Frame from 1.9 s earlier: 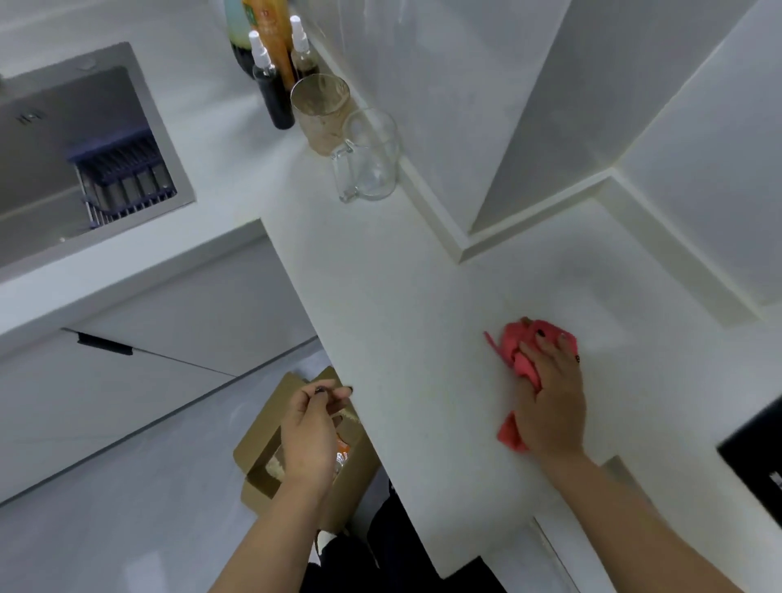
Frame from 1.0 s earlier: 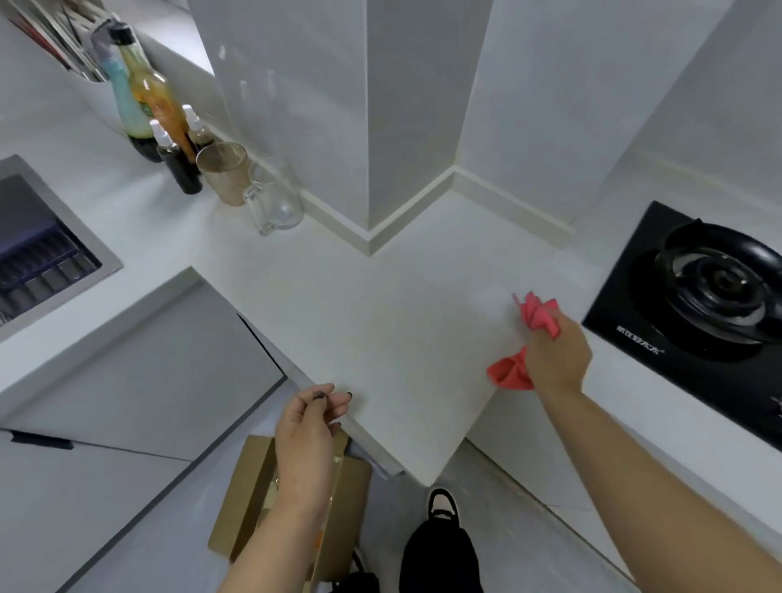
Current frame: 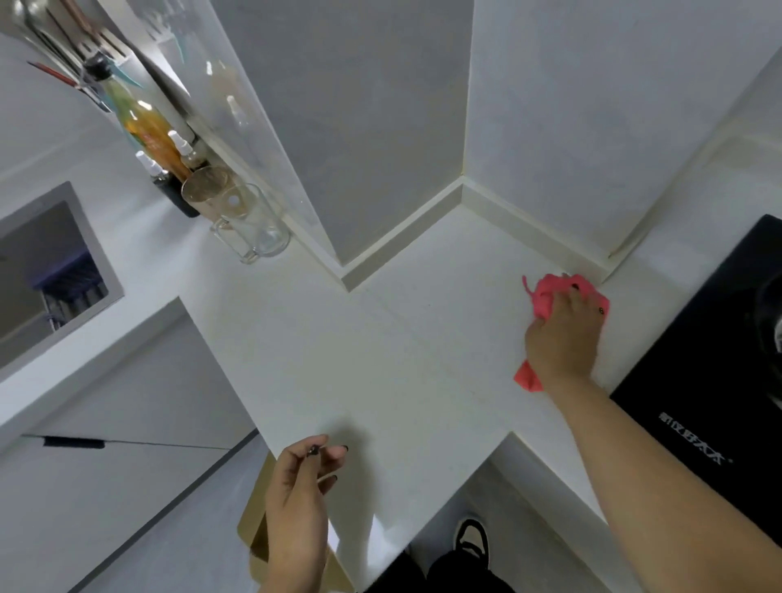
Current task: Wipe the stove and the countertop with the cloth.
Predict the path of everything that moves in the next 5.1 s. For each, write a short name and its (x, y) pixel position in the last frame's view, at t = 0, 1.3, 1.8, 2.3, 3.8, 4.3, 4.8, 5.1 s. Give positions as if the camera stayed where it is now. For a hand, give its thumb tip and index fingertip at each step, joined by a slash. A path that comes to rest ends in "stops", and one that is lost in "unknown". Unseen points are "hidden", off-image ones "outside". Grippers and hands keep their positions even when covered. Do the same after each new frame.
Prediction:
red cloth: (561, 313) (701, 533) outside outside (379, 467) (330, 481) (431, 322) (279, 389)
left hand: (312, 457)/(330, 441) (553, 489)/(582, 484) outside outside (377, 344)/(394, 330) (237, 448)/(243, 429) (205, 443)/(213, 423) (192, 435)/(197, 416)
right hand: (546, 329)/(557, 313) (682, 583)/(680, 535) outside outside (362, 485)/(347, 459) (327, 524)/(319, 489) (420, 333)/(428, 309) (283, 416)/(267, 390)

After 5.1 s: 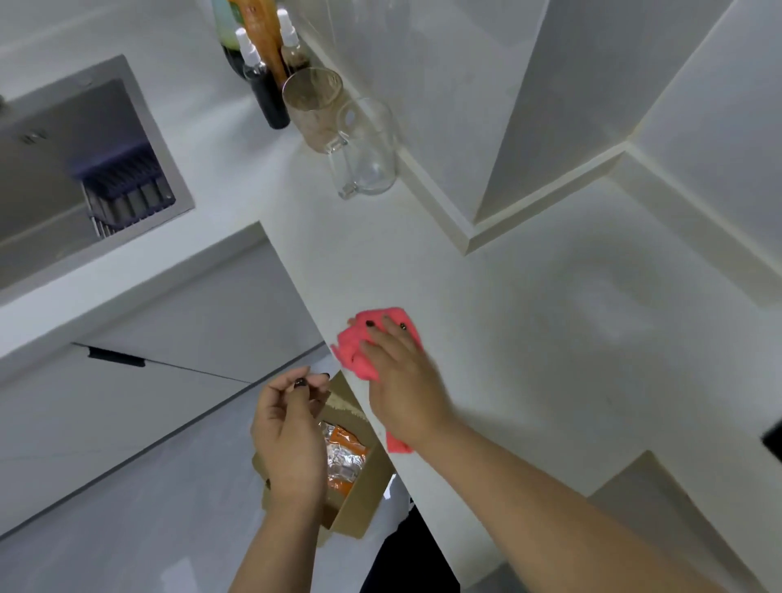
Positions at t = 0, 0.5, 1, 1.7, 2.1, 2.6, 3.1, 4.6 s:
red cloth: (376, 351) (529, 494) outside hidden hidden hidden outside outside
left hand: (296, 389)/(308, 371) (458, 378)/(487, 363) outside unknown
right hand: (378, 381)/(363, 349) (535, 465)/(509, 427) outside unknown

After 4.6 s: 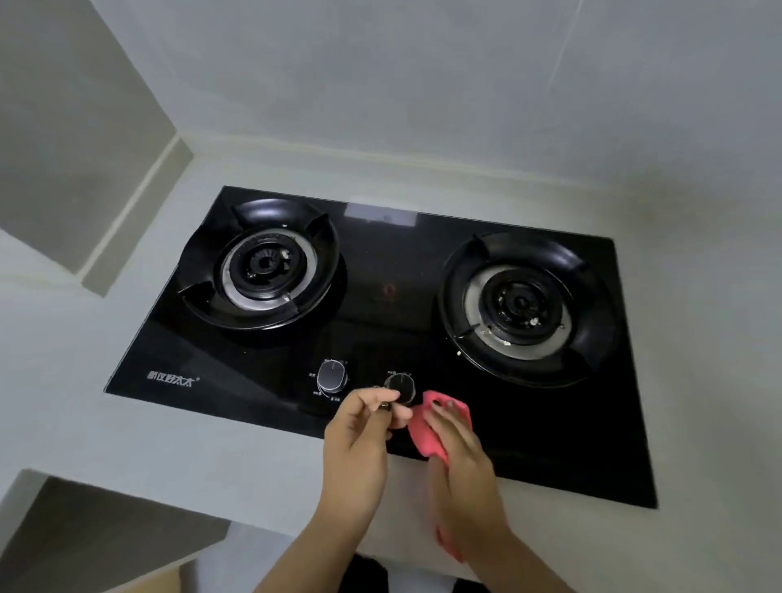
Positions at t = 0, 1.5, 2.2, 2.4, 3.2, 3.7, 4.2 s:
red cloth: (437, 430) (357, 303) (304, 337) (270, 372) (325, 426) (385, 296) (374, 369)
left hand: (384, 410)/(403, 400) (283, 359)/(296, 343) (216, 353)/(226, 336) (146, 356)/(156, 342) (189, 349)/(202, 337) (283, 356)/(297, 347) (279, 353)/(295, 346)
right hand: (439, 451)/(425, 402) (361, 319)/(341, 287) (296, 359)/(285, 320) (238, 419)/(250, 370) (319, 456)/(328, 406) (379, 318)/(379, 272) (343, 425)/(362, 378)

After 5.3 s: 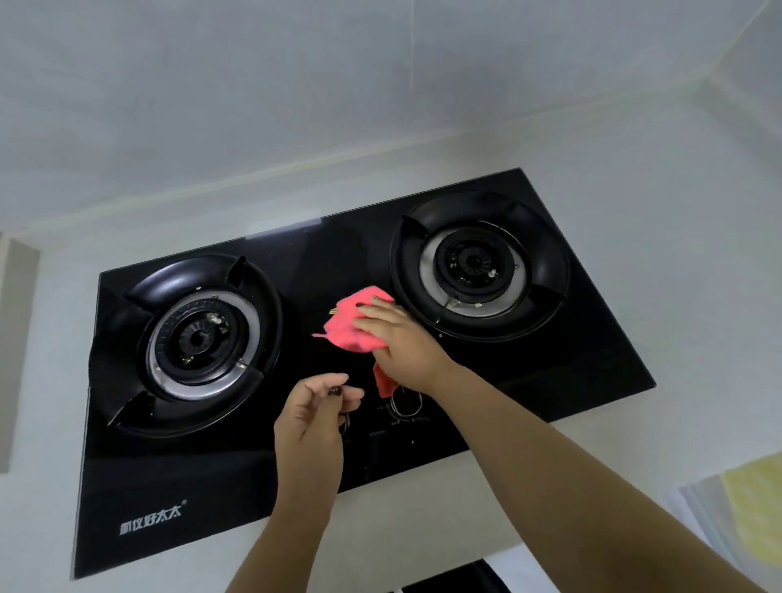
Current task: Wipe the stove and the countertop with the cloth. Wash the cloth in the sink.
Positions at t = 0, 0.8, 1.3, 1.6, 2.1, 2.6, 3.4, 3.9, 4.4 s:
red cloth: (363, 325) (662, 388) (429, 464) (376, 456) (257, 460) (159, 495) outside outside outside
left hand: (334, 390)/(350, 379) (405, 377)/(423, 360) (357, 392)/(371, 374) (284, 438)/(295, 415) (89, 575)/(93, 546) outside outside outside outside
right hand: (384, 345)/(358, 326) (677, 386)/(653, 342) (418, 517)/(390, 466) (406, 475)/(375, 451) (284, 461)/(254, 418) (143, 547)/(140, 508) outside outside outside

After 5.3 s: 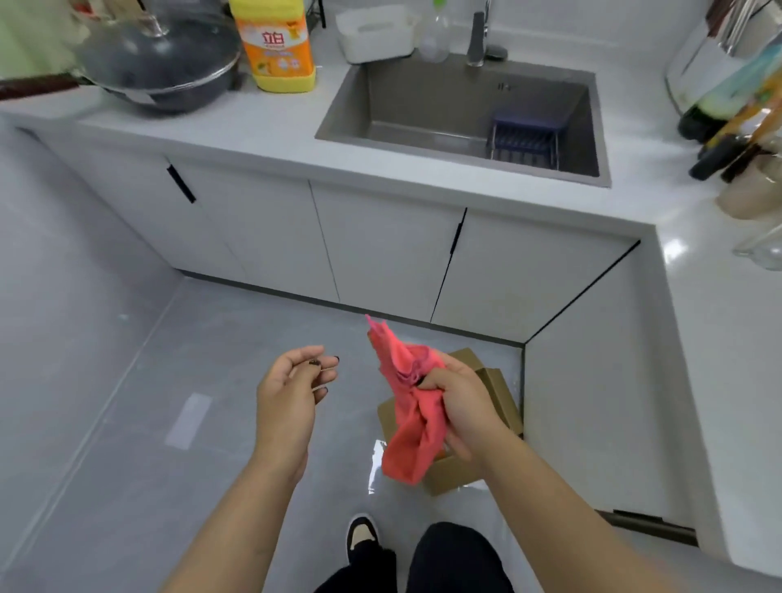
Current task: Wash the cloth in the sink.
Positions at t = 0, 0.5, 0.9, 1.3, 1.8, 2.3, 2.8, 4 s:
red cloth: (411, 401) (362, 201) (366, 86) (376, 54) (405, 42) (451, 55) (453, 56) (436, 55)
chrome faucet handle: (475, 56) (475, 56) (475, 56) (475, 56) (475, 56) (475, 42) (477, 35) (477, 35)
left hand: (312, 368)/(323, 351) (301, 211)/(307, 196) (351, 102)/(356, 96) (367, 14)/(390, 59) (410, 30)/(415, 37) (454, 47)/(451, 45) (452, 35)/(453, 43) (429, 44)/(438, 65)
right hand: (418, 391)/(396, 363) (376, 192)/(363, 172) (372, 67)/(361, 62) (389, 43)/(391, 39) (473, 36)/(478, 38) (476, 30)/(463, 29) (473, 30)/(470, 46) (444, 35)/(441, 35)

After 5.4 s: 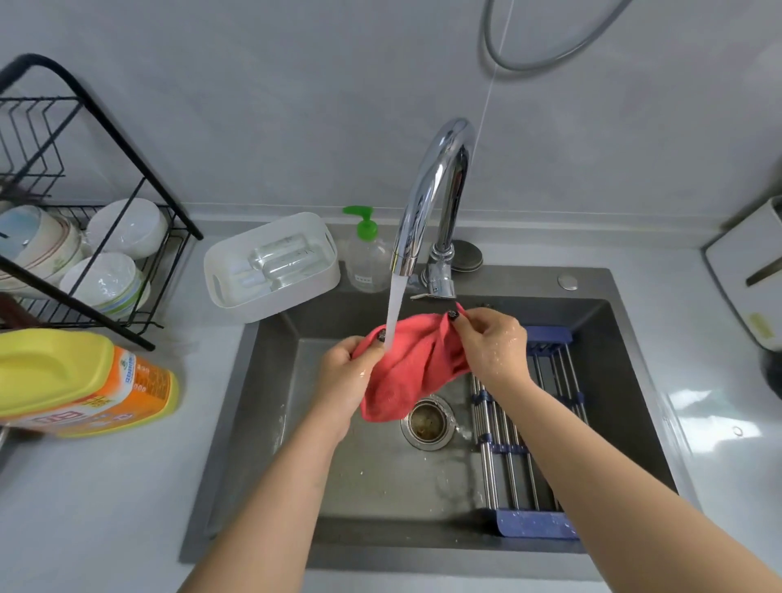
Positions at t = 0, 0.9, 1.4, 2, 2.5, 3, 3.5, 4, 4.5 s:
red cloth: (411, 362) (408, 395) (387, 366) (410, 384) (395, 373) (378, 382) (381, 393) (387, 389) (375, 364)
left hand: (382, 344)/(384, 351) (402, 378)/(402, 390) (365, 369)/(377, 370) (391, 375)/(402, 363) (384, 335)/(393, 336) (393, 350)/(403, 351) (418, 406)/(439, 398) (421, 397)/(417, 383) (399, 367)/(396, 383)
right hand: (454, 316)/(449, 327) (401, 335)/(393, 323) (412, 355)/(411, 336) (409, 410)/(414, 333) (401, 334)/(390, 315) (401, 381)/(392, 345) (378, 381)/(356, 361) (361, 338)/(357, 348) (376, 315)/(369, 311)

